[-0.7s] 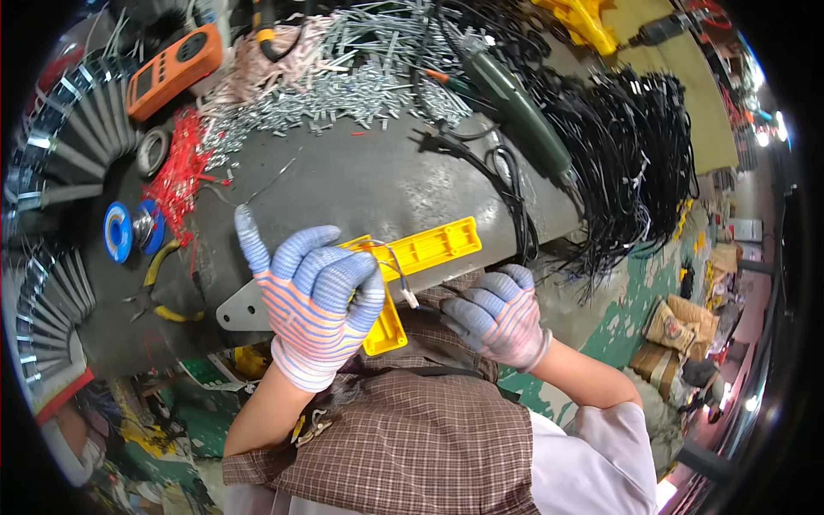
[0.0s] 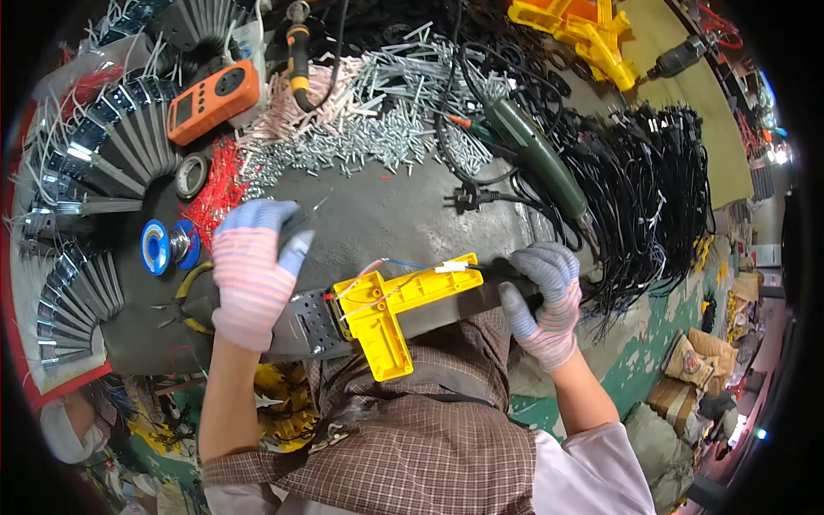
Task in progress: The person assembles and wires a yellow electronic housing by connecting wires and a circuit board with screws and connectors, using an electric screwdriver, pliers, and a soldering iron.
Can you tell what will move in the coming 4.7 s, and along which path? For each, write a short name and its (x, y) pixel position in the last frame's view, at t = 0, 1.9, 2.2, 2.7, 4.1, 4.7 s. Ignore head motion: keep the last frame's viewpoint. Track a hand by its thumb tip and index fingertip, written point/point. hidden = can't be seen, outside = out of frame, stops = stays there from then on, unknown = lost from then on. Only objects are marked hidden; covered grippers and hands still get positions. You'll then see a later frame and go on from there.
black and orange soldering iron: (299, 54) (506, 292) (512, 298) (573, 336) (540, 330) (420, 42)
black power cord with plug: (534, 212) (507, 212) stops
strand of solder wire: (313, 206) (257, 279) (260, 279) (255, 299) (263, 297) (272, 246)
left hand: (299, 235)/(292, 218) (370, 295)/(359, 287) (372, 289)/(364, 286) (378, 333)/(367, 329) (388, 326)/(377, 318) (343, 204)/(332, 157)
right hand: (507, 286)/(518, 261) (506, 298)/(526, 289) (506, 300)/(526, 289) (598, 360)/(635, 278) (592, 391)/(636, 286) (389, 54)/(401, 19)

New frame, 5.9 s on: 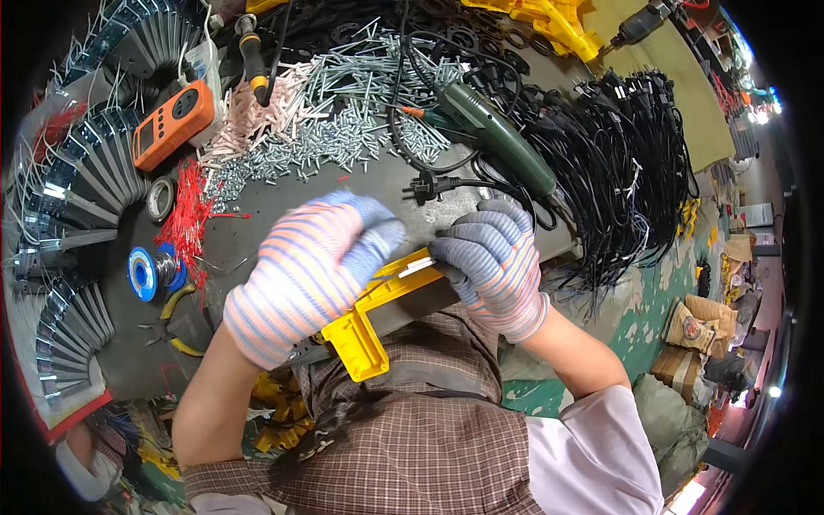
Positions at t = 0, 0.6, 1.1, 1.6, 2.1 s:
black power cord with plug: (496, 188) (491, 186) (491, 186) (484, 196) (462, 203)
left hand: (390, 238)/(383, 224) (399, 249)/(394, 268) (380, 289)/(375, 283) (364, 279)/(370, 256) (366, 273)/(368, 253)
right hand: (450, 267)/(442, 245) (467, 260)/(459, 244) (484, 251)/(479, 239) (403, 281)/(407, 271) (388, 285)/(388, 263)

